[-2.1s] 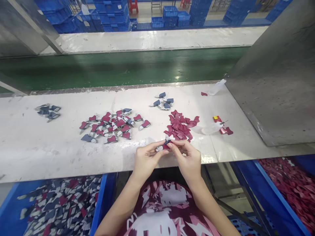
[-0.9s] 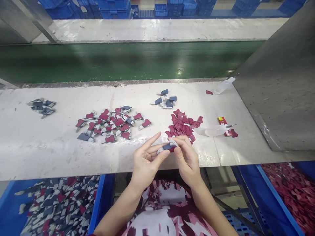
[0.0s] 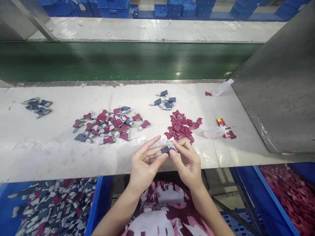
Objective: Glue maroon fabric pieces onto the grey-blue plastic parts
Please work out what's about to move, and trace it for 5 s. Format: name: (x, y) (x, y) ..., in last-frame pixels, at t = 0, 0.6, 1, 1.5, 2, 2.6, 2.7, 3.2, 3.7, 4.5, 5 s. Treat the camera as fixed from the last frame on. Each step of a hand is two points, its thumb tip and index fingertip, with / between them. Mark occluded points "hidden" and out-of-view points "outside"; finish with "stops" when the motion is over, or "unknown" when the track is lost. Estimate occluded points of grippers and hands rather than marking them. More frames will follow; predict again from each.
grey-blue plastic part with maroon piece: (166, 149) (165, 148) (165, 149) (167, 154) (165, 150) (165, 147) (165, 147) (162, 144) (162, 143) hidden hidden
grey-blue plastic part: hidden hidden hidden (212, 69) (212, 69) (212, 69) (212, 69) (212, 69) (212, 69) (212, 69) (152, 63)
left hand: (169, 154)/(162, 137) (167, 152)/(160, 137) (165, 154)/(162, 146) (166, 155)/(166, 154) (162, 152)/(162, 144) (164, 154)/(161, 143) (164, 154)/(162, 143) (161, 150)/(159, 141) (161, 146)/(160, 142) (104, 92)/(104, 88) (152, 71)/(148, 66)
right hand: (171, 150)/(167, 141) (168, 149)/(165, 143) (167, 150)/(163, 145) (167, 157)/(167, 152) (166, 153)/(167, 155) (168, 152)/(164, 138) (165, 150)/(163, 139) (163, 146)/(160, 140) (166, 144)/(161, 138) (216, 139)/(225, 138) (199, 134)/(198, 130)

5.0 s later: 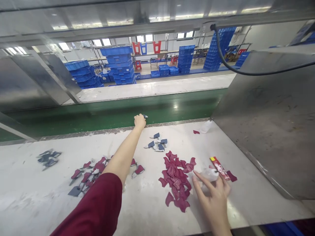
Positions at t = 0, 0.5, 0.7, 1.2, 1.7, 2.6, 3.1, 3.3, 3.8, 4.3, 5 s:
grey-blue plastic part: (145, 117) (153, 173) (159, 185) (155, 189) (156, 189) stops
translucent glue bottle: (209, 174) (221, 195) (227, 205) (181, 204) (178, 201) (184, 202) (179, 205) (176, 204) (174, 202) (173, 201) (201, 190)
left hand: (148, 118)/(145, 115) (148, 169)/(153, 165) (155, 188)/(159, 186) (158, 194)/(156, 187) (157, 194)/(157, 187) (158, 193)/(157, 187) (157, 193)/(157, 186) (156, 192)/(157, 187) (156, 193)/(157, 186) (156, 192)/(157, 186) (159, 197)/(155, 190)
right hand: (194, 179)/(194, 173) (202, 185)/(218, 181) (207, 195)/(222, 193) (169, 196)/(172, 189) (168, 195)/(170, 188) (173, 194)/(175, 191) (169, 197)/(169, 194) (166, 197)/(166, 194) (164, 196)/(165, 192) (163, 195)/(163, 190) (190, 187)/(193, 179)

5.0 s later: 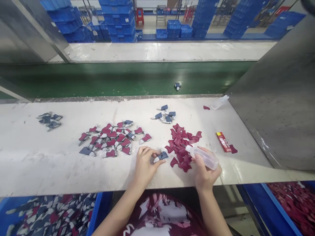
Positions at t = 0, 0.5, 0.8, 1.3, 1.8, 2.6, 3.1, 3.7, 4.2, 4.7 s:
grey-blue plastic part: (162, 156) (161, 155) (161, 155) (161, 155) (161, 154) (170, 155) (167, 157) (170, 156) (172, 158) (176, 160)
grey-blue plastic part: (178, 86) (178, 86) (162, 84) (167, 98) (164, 108) stops
translucent glue bottle: (205, 157) (213, 145) stops
maroon fabric piece: hidden hidden hidden hidden (193, 140) (173, 157) (169, 159) (171, 160) (173, 163) (178, 164)
left hand: (163, 160)/(160, 155) (158, 101)/(155, 98) (163, 88)/(156, 83) (163, 98)/(165, 92) (161, 157)/(157, 149) (167, 159)/(167, 150) (167, 162)/(166, 153) (168, 161)/(168, 153) (172, 164)/(170, 155) (175, 167)/(173, 157)
right hand: (196, 155)/(198, 149) (206, 143)/(220, 138) (215, 149)/(235, 147) (196, 142)/(197, 138) (196, 142)/(197, 143) (177, 161)/(178, 157) (174, 162)/(173, 158) (174, 160)/(175, 151) (174, 164)/(174, 153) (179, 161)/(176, 152)

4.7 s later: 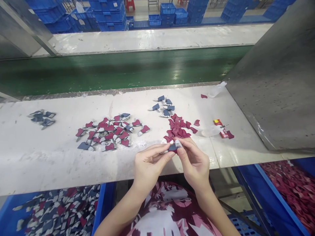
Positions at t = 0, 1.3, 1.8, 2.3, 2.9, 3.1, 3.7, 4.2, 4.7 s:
grey-blue plastic part: (173, 147) (172, 150) (169, 147) (169, 157) (164, 154) (164, 152) (167, 145) (150, 146) (139, 142)
maroon fabric piece: (175, 151) (178, 154) (170, 152) (168, 154) (166, 153) (167, 154) (169, 147) (150, 144) (140, 141)
left hand: (172, 154)/(170, 144) (171, 154)/(169, 147) (165, 154)/(171, 145) (167, 156)/(169, 152) (165, 152)/(166, 151) (165, 155)/(164, 153) (166, 149)/(165, 142) (137, 130)/(139, 126) (137, 129)/(137, 129)
right hand: (177, 148)/(173, 139) (173, 156)/(173, 141) (173, 146)/(170, 143) (167, 161)/(169, 154) (169, 153)/(164, 155) (169, 154)/(162, 157) (169, 147)/(165, 139) (152, 142)/(151, 139) (165, 139)/(164, 135)

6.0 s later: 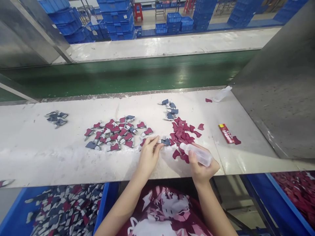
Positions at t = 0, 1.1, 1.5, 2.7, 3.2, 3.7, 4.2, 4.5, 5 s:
translucent glue bottle: (199, 155) (190, 151) (195, 154) (184, 152) (190, 152) (225, 137) (216, 136) stops
maroon fabric piece: hidden hidden hidden hidden hidden hidden hidden (181, 137) (171, 140)
left hand: (161, 143)/(162, 137) (163, 147)/(165, 144) (164, 148)/(165, 144) (161, 148)/(165, 144) (163, 147)/(165, 144) (164, 147)/(164, 144) (160, 145)/(160, 141) stops
right hand: (189, 150)/(192, 145) (183, 147)/(183, 144) (189, 149)/(188, 148) (179, 148)/(179, 144) (184, 148)/(186, 145) (209, 138)/(234, 134) (197, 142)/(199, 140) (182, 137)/(184, 133) (178, 141)/(176, 138)

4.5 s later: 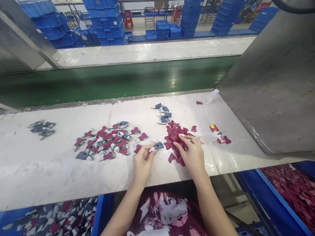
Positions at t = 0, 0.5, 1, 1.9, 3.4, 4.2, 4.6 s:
grey-blue plastic part: (158, 146) (161, 147) (162, 147) (164, 152) (164, 154) stops
maroon fabric piece: (176, 140) (166, 145) (163, 150) (169, 155) (167, 158) stops
left hand: (156, 150)/(155, 147) (160, 150)/(157, 148) (162, 153)/(159, 150) (165, 156)/(160, 146) (166, 158)/(163, 151) stops
right hand: (177, 141)/(178, 136) (173, 145)/(170, 142) (167, 150)/(165, 147) (173, 152)/(168, 142) (169, 155)/(163, 149) (166, 158)/(162, 147) (165, 155)/(163, 149)

